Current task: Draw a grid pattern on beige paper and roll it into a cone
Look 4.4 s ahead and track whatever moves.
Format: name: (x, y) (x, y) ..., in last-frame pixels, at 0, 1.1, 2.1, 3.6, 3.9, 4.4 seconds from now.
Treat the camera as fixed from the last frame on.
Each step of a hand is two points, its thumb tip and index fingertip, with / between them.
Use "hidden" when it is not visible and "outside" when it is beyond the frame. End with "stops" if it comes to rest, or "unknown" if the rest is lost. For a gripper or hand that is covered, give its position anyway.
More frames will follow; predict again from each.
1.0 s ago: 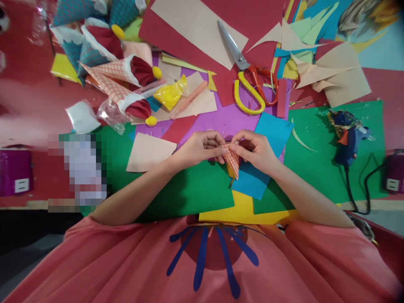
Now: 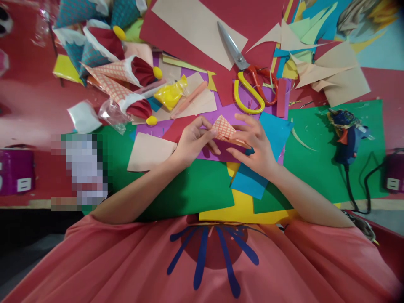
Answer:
left hand: (223, 129)/(208, 130) (222, 131)/(208, 131) (227, 137)/(211, 133) (221, 135)/(209, 133) (228, 136)/(211, 136) (219, 128)/(204, 131)
right hand: (228, 150)/(228, 141) (235, 142)/(233, 141) (235, 139)/(238, 143) (237, 138)/(241, 142) (237, 138)/(240, 142) (238, 136)/(239, 123)

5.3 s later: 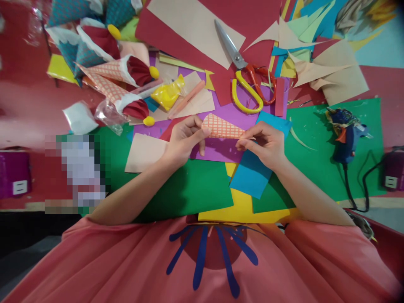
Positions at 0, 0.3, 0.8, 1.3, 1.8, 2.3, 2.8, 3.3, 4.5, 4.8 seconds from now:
beige paper cone with orange grid pattern: (221, 128) (220, 126) (219, 124) (221, 129) (222, 130) (224, 131) (225, 133) (221, 140) (218, 137) (218, 138)
left hand: (215, 130)/(199, 131) (211, 127)/(197, 129) (209, 126)/(197, 130) (218, 132)/(202, 135) (218, 135)/(201, 135) (219, 137)/(204, 136) (209, 131)/(202, 124) (225, 146)/(227, 135) (222, 141)/(222, 132) (221, 142)/(223, 133)
right hand: (238, 141)/(240, 142) (241, 134)/(244, 133) (242, 133)/(246, 134) (235, 139)/(236, 136) (238, 134)/(242, 137) (239, 134)/(248, 137) (238, 133)/(248, 131) (231, 143)/(239, 130) (237, 134)/(240, 131) (237, 136)/(241, 135)

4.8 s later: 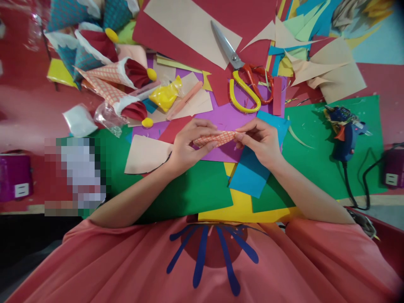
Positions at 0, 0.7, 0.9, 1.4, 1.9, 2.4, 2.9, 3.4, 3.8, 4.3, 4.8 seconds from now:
beige paper cone with orange grid pattern: (216, 138) (214, 138) (213, 137) (214, 140) (214, 141) (214, 142) (216, 144) (218, 149) (215, 158) (218, 157) (220, 158)
left hand: (219, 142)/(221, 133) (217, 140)/(218, 132) (216, 138)/(216, 130) (215, 139)/(216, 131) (218, 141)/(215, 132) (217, 142)/(217, 133) (217, 141)/(220, 134) (221, 150)/(224, 139) (227, 156)/(222, 144) (229, 151)/(227, 144) (225, 153)/(223, 150)
right hand: (234, 135)/(239, 134) (236, 133)/(237, 136) (239, 128)/(242, 133) (240, 129)/(243, 134) (237, 139)/(234, 137) (234, 140)/(233, 139) (236, 135)/(236, 137) (233, 138)/(233, 138) (228, 145)/(228, 145) (229, 141)/(229, 142) (229, 139)/(231, 139)

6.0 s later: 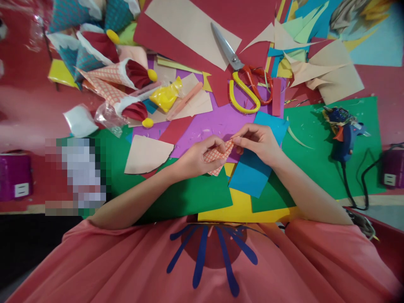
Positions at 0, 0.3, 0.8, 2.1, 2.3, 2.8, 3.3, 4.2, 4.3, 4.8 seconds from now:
beige paper cone with orange grid pattern: (218, 157) (218, 158) (216, 162) (217, 160) (218, 160) (216, 159) (217, 159) (218, 162) (217, 166) (218, 166)
left hand: (228, 159)/(221, 152) (229, 164)/(219, 153) (229, 168)/(218, 155) (221, 165)/(222, 159) (221, 165)/(221, 157) (222, 165)/(220, 155) (223, 164)/(230, 151) (229, 162)/(227, 153) (228, 156)/(227, 155) (229, 161)/(231, 157)
right hand: (231, 140)/(234, 141) (237, 137)/(235, 138) (235, 149)/(236, 147) (235, 150)/(239, 145) (238, 140)/(238, 140) (236, 145)/(241, 146) (235, 141)/(237, 143) (231, 146)/(236, 148) (229, 145)/(236, 148) (227, 143)/(233, 147)

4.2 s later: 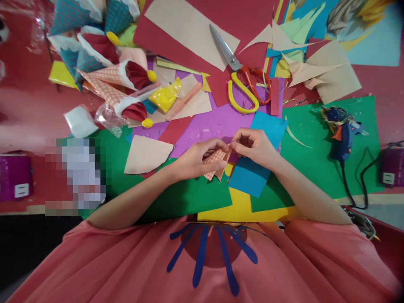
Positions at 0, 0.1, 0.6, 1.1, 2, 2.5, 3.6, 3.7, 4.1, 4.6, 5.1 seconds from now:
beige paper cone with orange grid pattern: (217, 162) (216, 166) (217, 166) (216, 166) (212, 173) (214, 168) (213, 176) (213, 177) (215, 174) stops
left hand: (228, 162)/(226, 153) (226, 155)/(226, 155) (228, 161)/(230, 157) (236, 164)/(227, 164) (232, 171)/(224, 176) (234, 166)/(226, 169) (233, 175)/(228, 174) (233, 176)/(229, 173) (234, 177)/(231, 171) (233, 175)/(230, 170) (234, 174)/(229, 166)
right hand: (230, 146)/(235, 148) (228, 145)/(234, 148) (226, 143)/(232, 147) (227, 145)/(232, 150) (229, 154)/(231, 155) (227, 147)/(231, 149) (224, 154)/(233, 155) (224, 154)/(233, 154) (225, 148)/(232, 153) (227, 148)/(233, 152) (222, 148)/(226, 150)

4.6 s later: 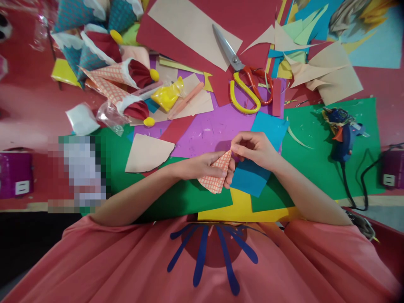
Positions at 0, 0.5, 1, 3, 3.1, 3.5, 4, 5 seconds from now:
beige paper cone with orange grid pattern: (217, 173) (216, 171) (223, 156) (218, 141) stops
dark blue hot glue gun: (343, 135) (343, 135) (343, 135) hidden (369, 123) (272, 114) (265, 121) (264, 122)
left hand: (235, 174)/(231, 170) (236, 174)/(230, 165) (230, 158)/(235, 147) (221, 141)/(229, 132) (221, 140)/(229, 129) (220, 141)/(227, 123) stops
right hand: (228, 148)/(234, 152) (223, 148)/(227, 150) (234, 133)/(233, 133) unknown

